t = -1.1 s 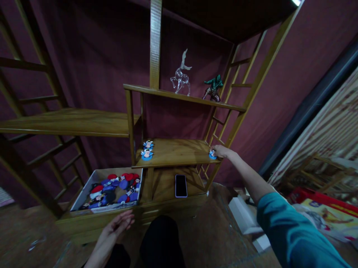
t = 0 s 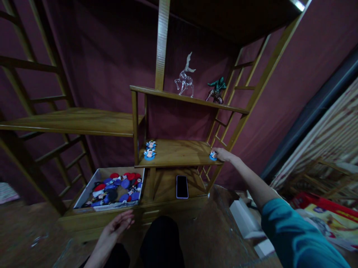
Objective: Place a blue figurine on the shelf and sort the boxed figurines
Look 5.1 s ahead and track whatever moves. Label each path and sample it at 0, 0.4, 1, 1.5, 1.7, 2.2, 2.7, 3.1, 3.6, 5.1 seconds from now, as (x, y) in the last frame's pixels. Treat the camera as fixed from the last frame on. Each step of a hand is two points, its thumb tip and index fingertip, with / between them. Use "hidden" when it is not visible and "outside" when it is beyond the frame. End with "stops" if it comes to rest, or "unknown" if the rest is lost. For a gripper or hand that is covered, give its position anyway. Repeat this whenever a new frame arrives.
left hand: (131, 220)/(133, 212) (130, 220)/(132, 213) (130, 219)/(132, 212) (117, 221)/(117, 216) (103, 220)/(102, 218) (97, 189)/(90, 187) (87, 185)/(80, 185) (92, 184)/(86, 184) (97, 183)/(93, 181) (93, 187)/(91, 183)
right hand: (215, 156)/(211, 155) (214, 161)/(210, 156) (215, 161)/(210, 155) (206, 162)/(204, 155) (175, 197)/(171, 192) (132, 193)/(129, 187) (119, 197)/(118, 188) (131, 185)/(132, 176) (112, 197)/(114, 189) (132, 194)/(127, 197)

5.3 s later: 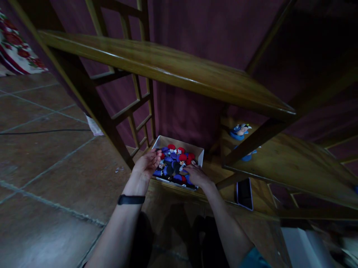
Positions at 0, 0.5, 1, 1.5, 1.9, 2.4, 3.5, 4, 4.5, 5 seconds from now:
small black-and-white figurine: hidden hidden hidden hidden (179, 161) (172, 156) (168, 157) (175, 160) (195, 156) (192, 158)
round blue figurine base: hidden hidden hidden hidden hidden hidden (183, 168) (178, 177) (179, 172) (180, 166)
left hand: (157, 155)/(155, 150) (155, 155)/(154, 150) (151, 154)/(149, 149) (155, 156)/(155, 151) (176, 162)/(175, 157) (172, 157)/(170, 155) (166, 157)/(165, 154) (179, 162)/(177, 160) (185, 178)/(185, 175) (184, 175)/(184, 175)
right hand: (190, 175)/(183, 172) (191, 167)/(186, 166) (189, 167)/(187, 169) (184, 169)/(182, 165) (183, 163)/(183, 160) (188, 173)/(185, 174) (185, 167)/(186, 166) (180, 165)/(178, 159) (190, 157)/(193, 154) (188, 161)/(190, 159)

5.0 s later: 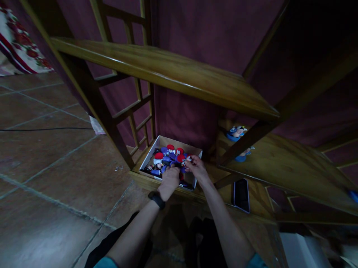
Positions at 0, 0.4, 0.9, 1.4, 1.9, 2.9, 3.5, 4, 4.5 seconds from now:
small black-and-white figurine: (189, 159) (188, 156) (186, 157) (187, 158) (184, 158) (180, 159) (176, 156) stops
left hand: (181, 175)/(181, 174) (177, 159)/(179, 154) (177, 158)/(177, 158) (179, 159)/(178, 160) (178, 161)/(178, 160) (176, 163)/(174, 161) (174, 160)/(172, 158) stops
right hand: (185, 161)/(187, 159) (187, 157)/(188, 156) (184, 159)/(185, 156) (185, 159)/(187, 157) (184, 160)/(184, 156) (181, 162)/(180, 157) (184, 159)/(182, 156) (181, 161)/(180, 159) (180, 162)/(179, 160)

